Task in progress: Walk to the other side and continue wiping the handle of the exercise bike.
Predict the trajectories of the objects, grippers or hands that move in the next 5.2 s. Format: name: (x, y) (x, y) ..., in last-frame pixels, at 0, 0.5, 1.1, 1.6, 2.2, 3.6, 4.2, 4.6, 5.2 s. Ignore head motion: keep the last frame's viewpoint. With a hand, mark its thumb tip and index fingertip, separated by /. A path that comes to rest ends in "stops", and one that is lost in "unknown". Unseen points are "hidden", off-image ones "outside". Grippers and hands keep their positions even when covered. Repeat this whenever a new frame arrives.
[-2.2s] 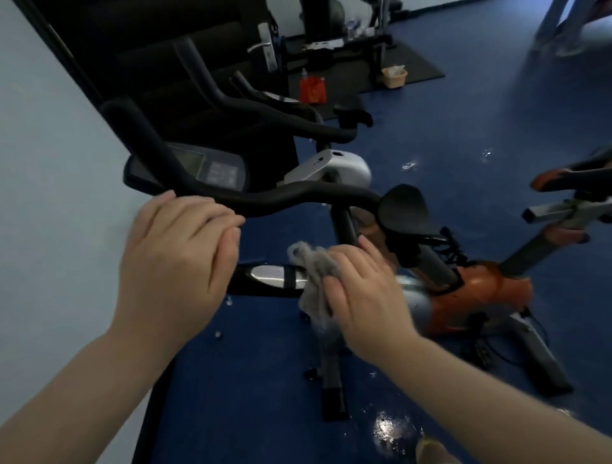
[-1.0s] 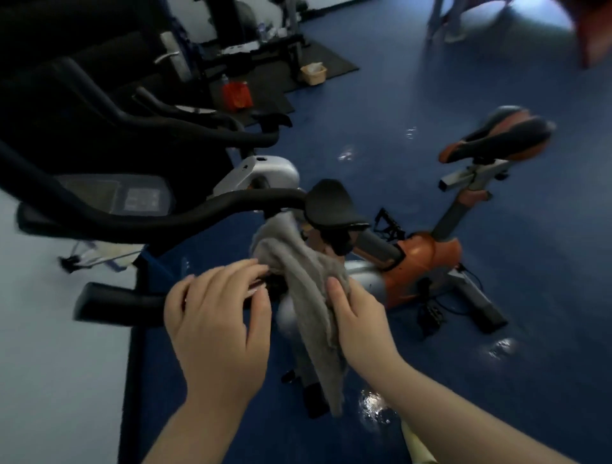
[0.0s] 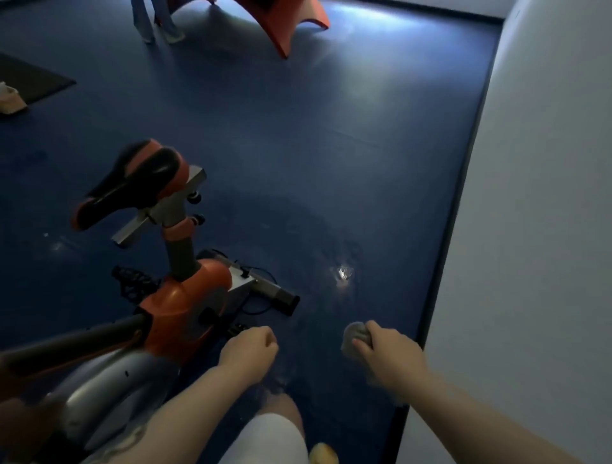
gray cleaning cloth: (357, 344) (363, 222) (360, 139) (289, 113) hidden outside outside outside outside
left hand: (274, 341)/(277, 344) (317, 215)/(319, 221) (326, 147)/(329, 152) (267, 133)/(269, 137) (202, 110)/(208, 114) outside/(3, 205) outside outside outside
right hand: (354, 335)/(366, 340) (364, 211)/(373, 215) (357, 135)/(363, 139) (285, 107)/(288, 107) (204, 82)/(206, 85) outside outside outside outside

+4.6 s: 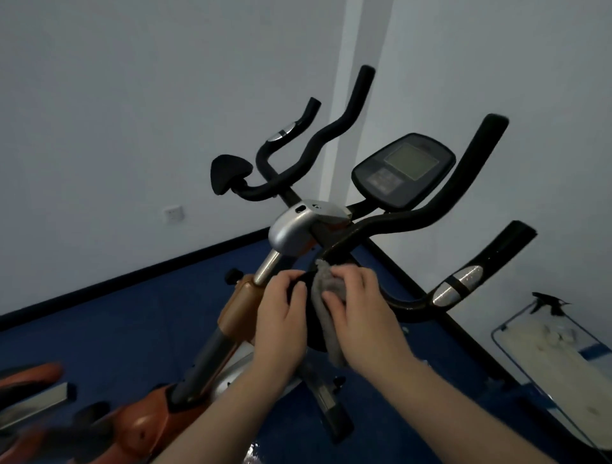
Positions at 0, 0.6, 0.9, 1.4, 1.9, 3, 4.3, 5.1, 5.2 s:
gray cleaning cloth: (328, 301) (338, 316) (324, 284) (323, 304) (356, 312) (331, 306) (365, 298) (439, 295) (449, 289)
left hand: (304, 281)/(316, 276) (296, 281)/(310, 280) (297, 281)/(311, 284) (281, 279)/(304, 283) (312, 263)/(326, 264) (316, 263)/(323, 272) (338, 261)/(331, 271) (404, 264)/(397, 277) (404, 263)/(397, 279)
right hand: (324, 287)/(325, 271) (346, 292)/(352, 305) (318, 277)/(329, 280) (289, 331)/(295, 321) (336, 267)/(350, 270) (342, 270)/(351, 272) (355, 280)/(364, 272) (450, 261)/(455, 268) (475, 242)/(471, 251)

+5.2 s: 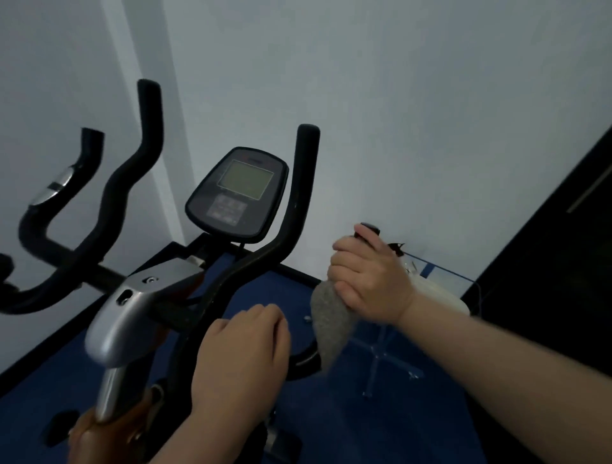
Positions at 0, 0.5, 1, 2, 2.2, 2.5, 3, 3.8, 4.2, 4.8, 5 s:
gray cleaning cloth: (333, 316) (347, 296) (336, 240) (336, 303) (334, 321) (293, 390) (261, 349) (333, 305) (348, 252) (358, 223) (303, 286)
left hand: (282, 316)/(281, 337) (278, 322)/(281, 335) (273, 312)/(273, 327) (268, 308)/(270, 319) (257, 306)/(264, 314) (201, 339)/(207, 340) (178, 368)/(188, 365) (277, 315)/(288, 316) (279, 315)/(289, 319) (274, 313)/(285, 316) (248, 309)/(261, 309)
right hand: (337, 260)/(336, 265) (333, 248)/(352, 244) (367, 188)/(354, 224) (315, 299)/(313, 305) (330, 293)/(320, 281) (255, 357)/(285, 363) (237, 362)/(250, 335) (334, 251)/(340, 250) (355, 253)/(368, 233) (353, 218)/(360, 199) (318, 272)/(321, 281)

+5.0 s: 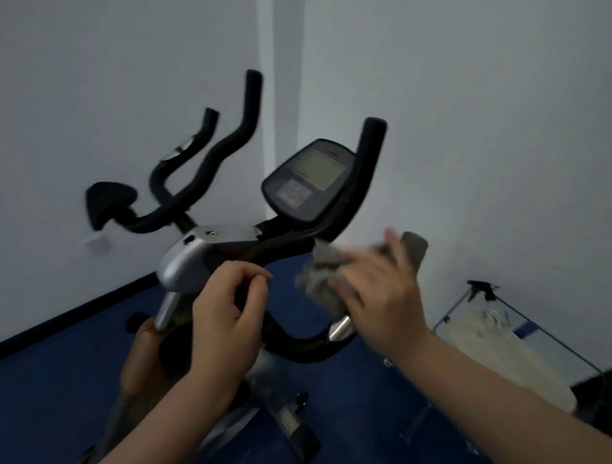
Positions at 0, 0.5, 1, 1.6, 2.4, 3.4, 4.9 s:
gray cleaning cloth: (325, 277) (272, 319) (253, 311) (217, 268) (277, 235) (255, 321) (360, 189)
left hand: (259, 276)/(271, 281) (191, 300)/(197, 296) (174, 306)/(186, 303) (205, 299)/(207, 285) (207, 271)/(212, 259) (198, 276)/(203, 273) (271, 232)/(279, 246)
right hand: (343, 268)/(347, 279) (257, 332)/(234, 299) (243, 316)/(233, 311) (233, 273)/(222, 259) (278, 228)/(275, 218) (258, 330)/(240, 315) (347, 160)/(349, 155)

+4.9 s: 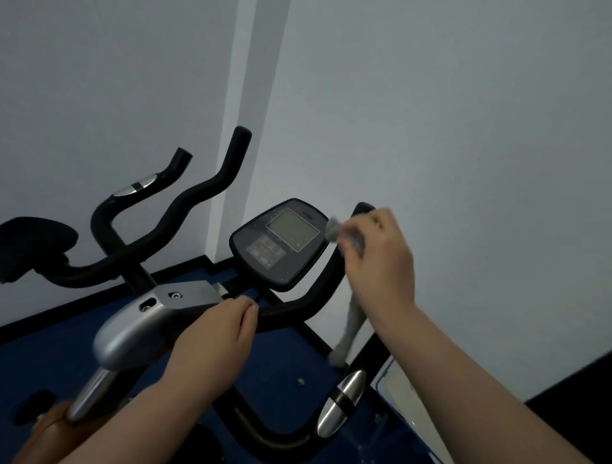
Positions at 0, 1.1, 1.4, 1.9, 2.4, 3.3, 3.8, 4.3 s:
gray cleaning cloth: (350, 268) (292, 325) (256, 346) (248, 318) (223, 405) (363, 240) (348, 273) (369, 211)
left hand: (253, 303)/(259, 318) (177, 363)/(196, 353) (158, 357)/(182, 354) (156, 354)/(175, 352) (171, 359)/(184, 354) (246, 304)/(247, 318) (245, 302)/(248, 320) (243, 309)/(251, 308)
right hand: (339, 238)/(341, 234) (301, 285)/(301, 276) (246, 308)/(241, 296) (242, 316)/(239, 297) (218, 438)/(207, 429) (361, 246)/(359, 232) (378, 233)/(359, 240) (376, 215)/(379, 197)

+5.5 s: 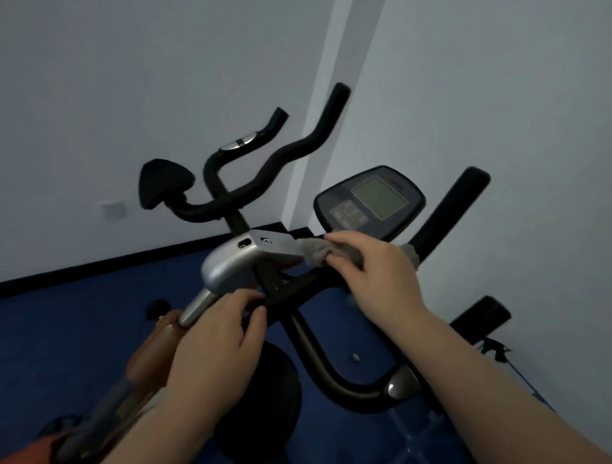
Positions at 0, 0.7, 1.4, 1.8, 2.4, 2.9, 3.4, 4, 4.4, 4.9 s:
gray cleaning cloth: (339, 254) (271, 276) (217, 261) (234, 233) (284, 285) (313, 247) (338, 203) (389, 178) (366, 220) (338, 214)
left hand: (265, 304)/(273, 295) (257, 312)/(266, 303) (180, 265)/(192, 251) (193, 248)/(205, 234) (233, 222)/(248, 209) (268, 212)/(282, 206) (286, 217)/(292, 223) (287, 217)/(293, 227) (286, 218)/(291, 227) (283, 216)/(288, 227)
right hand: (325, 255)/(321, 239) (252, 277)/(251, 284) (214, 258)/(206, 253) (230, 250)/(233, 214) (281, 229)/(278, 225) (331, 205)/(331, 221) (328, 187)/(343, 166) (372, 177)/(402, 164) (353, 217)/(388, 200) (331, 174)/(349, 155)

